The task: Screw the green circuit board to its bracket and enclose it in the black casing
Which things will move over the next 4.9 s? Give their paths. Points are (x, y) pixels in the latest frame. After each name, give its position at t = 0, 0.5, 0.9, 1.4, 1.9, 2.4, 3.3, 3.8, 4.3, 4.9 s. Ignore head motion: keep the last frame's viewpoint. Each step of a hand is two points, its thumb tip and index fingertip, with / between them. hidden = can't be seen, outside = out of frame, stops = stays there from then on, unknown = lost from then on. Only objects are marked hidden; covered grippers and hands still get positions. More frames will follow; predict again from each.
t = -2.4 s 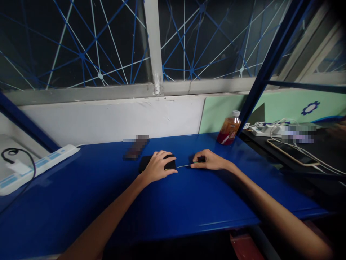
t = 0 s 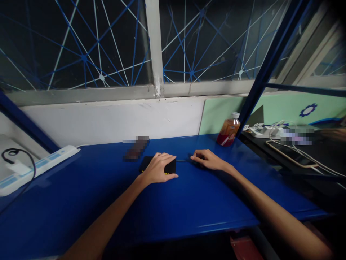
right hand: (192, 157)/(196, 162) (194, 159)/(199, 165) (194, 160)/(197, 164) (193, 157)/(198, 166) (194, 165)/(197, 161) (194, 158)/(199, 163) (192, 164)/(196, 161) (193, 160)/(196, 162) (191, 164)/(199, 167) (192, 161)/(200, 165)

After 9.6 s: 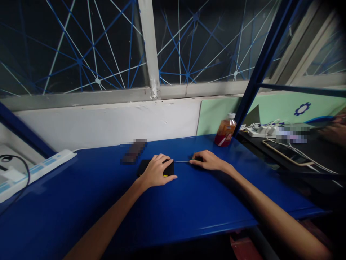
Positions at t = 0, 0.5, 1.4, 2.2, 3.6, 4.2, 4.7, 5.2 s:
left hand: (177, 177)/(176, 161) (177, 178)/(176, 162) (177, 177)/(176, 161) (182, 180)/(182, 166) (176, 175)/(177, 160) stops
right hand: (191, 161)/(195, 164) (190, 164)/(194, 162) (191, 165)/(197, 162) (194, 167)/(199, 161) (192, 170)/(204, 170) stops

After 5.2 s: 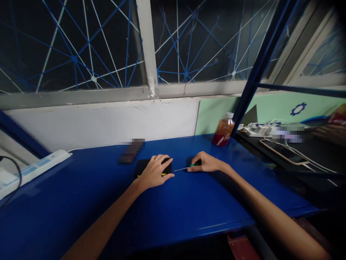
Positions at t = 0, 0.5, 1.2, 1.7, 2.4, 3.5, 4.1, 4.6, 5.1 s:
right hand: (189, 171)/(201, 170) (190, 169)/(196, 171) (190, 165)/(191, 167) (192, 177)/(194, 171) (192, 178)/(196, 173) (191, 174)/(197, 172) (191, 174)/(195, 171) (190, 170)/(197, 172) (190, 167)/(192, 169)

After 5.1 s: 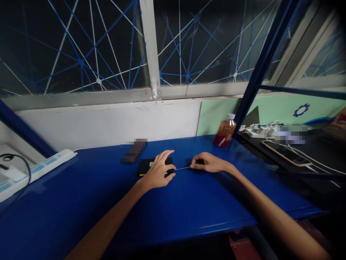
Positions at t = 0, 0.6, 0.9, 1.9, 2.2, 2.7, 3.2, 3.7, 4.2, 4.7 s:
black casing with white label: (155, 168) (154, 167) (153, 166) (153, 167) (154, 165) (164, 166) (160, 169) (163, 171) (166, 175) (165, 174)
green and black screwdriver: (193, 167) (191, 167) (191, 166) (198, 152) (197, 153) stops
left hand: (174, 173)/(177, 172) (172, 173)/(176, 169) (170, 173)/(175, 166) (174, 164)/(176, 156) (164, 172)/(168, 158) (176, 170)/(176, 159) (170, 163)/(162, 155) (153, 162)/(167, 156) (155, 175)/(171, 162) (154, 178)/(161, 165)
right hand: (192, 168)/(194, 170) (189, 168)/(192, 169) (190, 171)/(193, 168) (197, 155)/(201, 155) (195, 156)/(200, 155) (196, 156)/(201, 155) (195, 157)/(200, 156) (195, 157)/(200, 156) (195, 156)/(200, 157) (194, 155)/(204, 161)

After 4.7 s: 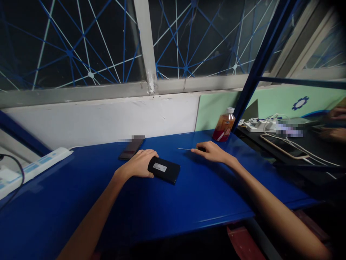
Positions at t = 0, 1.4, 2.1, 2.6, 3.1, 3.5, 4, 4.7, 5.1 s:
black casing with white label: (163, 170) (158, 167) stops
green and black screwdriver: (195, 150) (193, 159) stops
left hand: (152, 174)/(159, 161) (155, 176)/(154, 160) (174, 179)/(172, 159) stops
right hand: (193, 150)/(202, 156) (190, 159)/(200, 162) (191, 161)/(199, 162) (189, 156)/(197, 166) (191, 163)/(197, 160) (190, 156)/(197, 164) (190, 166)/(197, 162) (192, 163)/(196, 159) (192, 158)/(195, 161)

